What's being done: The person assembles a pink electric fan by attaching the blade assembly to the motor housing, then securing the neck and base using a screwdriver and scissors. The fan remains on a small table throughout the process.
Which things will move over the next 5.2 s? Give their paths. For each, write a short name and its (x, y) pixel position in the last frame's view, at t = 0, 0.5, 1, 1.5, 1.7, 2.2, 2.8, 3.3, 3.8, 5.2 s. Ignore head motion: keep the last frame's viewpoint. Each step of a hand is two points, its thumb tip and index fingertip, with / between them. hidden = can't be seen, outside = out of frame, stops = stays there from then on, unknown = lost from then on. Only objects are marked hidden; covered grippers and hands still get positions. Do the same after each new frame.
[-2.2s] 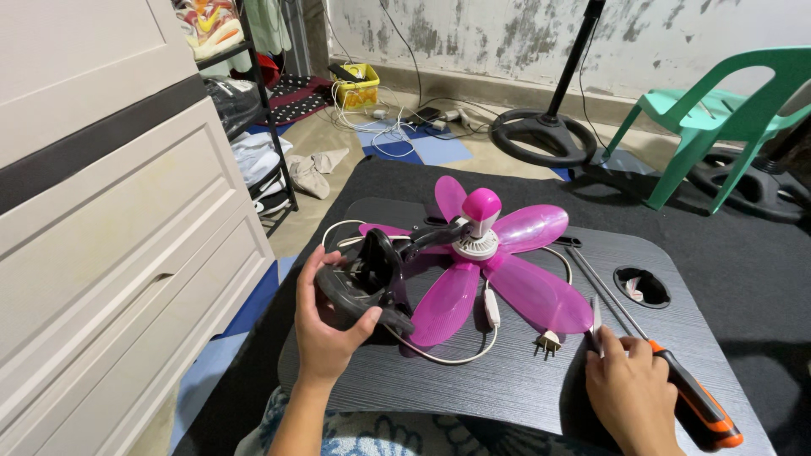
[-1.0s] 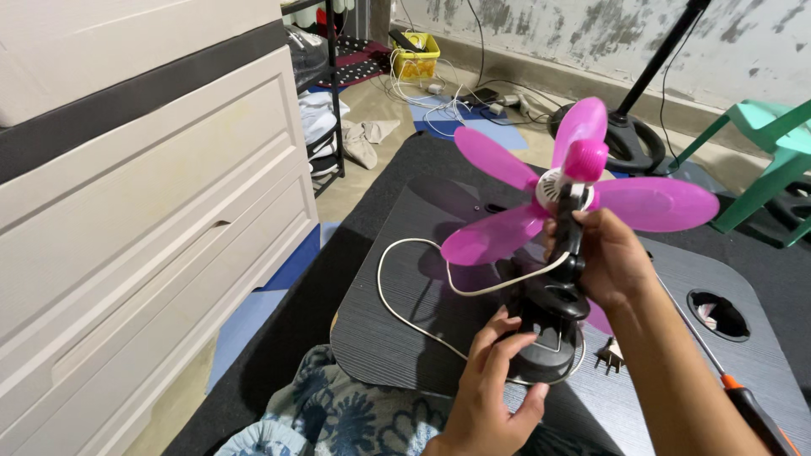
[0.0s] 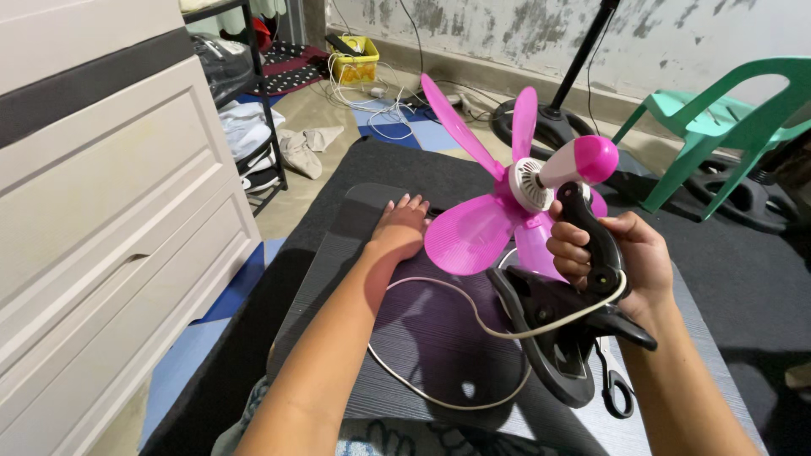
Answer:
pink clip fan with black neck and clamp base: (547, 193) (531, 186) (548, 191) (612, 244) (618, 256) (620, 273) (627, 268) (619, 243) stops
left hand: (429, 220)/(426, 200) (415, 242)/(428, 229) (380, 306)/(416, 312) (457, 247)/(483, 237) (454, 248)/(476, 240) (451, 259)/(474, 250) (462, 273)/(471, 276) (454, 252)/(457, 244) (459, 249)/(466, 244) (466, 273)/(475, 237)
right hand: (615, 221)/(562, 210) (586, 217)/(541, 203) (547, 190)/(529, 185) (525, 252)/(551, 229) (510, 272)/(540, 252) (503, 279)/(528, 264) (514, 280)/(539, 260) (517, 272)/(538, 251) (519, 267)/(541, 248) (528, 257)/(549, 240)

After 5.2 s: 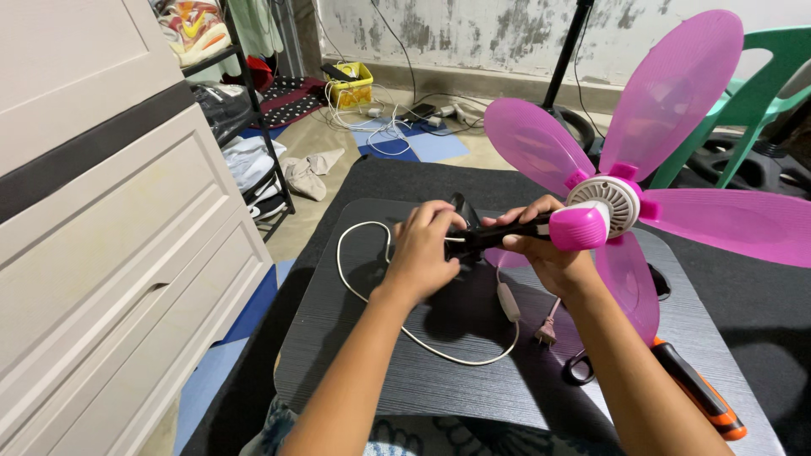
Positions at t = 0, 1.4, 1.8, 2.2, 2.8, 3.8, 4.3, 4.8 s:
pink clip fan with black neck and clamp base: (593, 213) (617, 220) (598, 221) (591, 222) (592, 249) (590, 267) stops
left hand: (455, 263)/(459, 229) (488, 203)/(489, 202) (478, 208)/(466, 199) (474, 225)/(470, 216) (478, 238)/(476, 230) (475, 241)/(475, 237) (478, 248)/(478, 238) (477, 243)/(469, 238)
right hand: (510, 242)/(526, 224) (552, 185)/(566, 178) (528, 190)/(537, 184) (524, 200)/(529, 198) (526, 222)/(530, 218) (524, 233)/(522, 234) stops

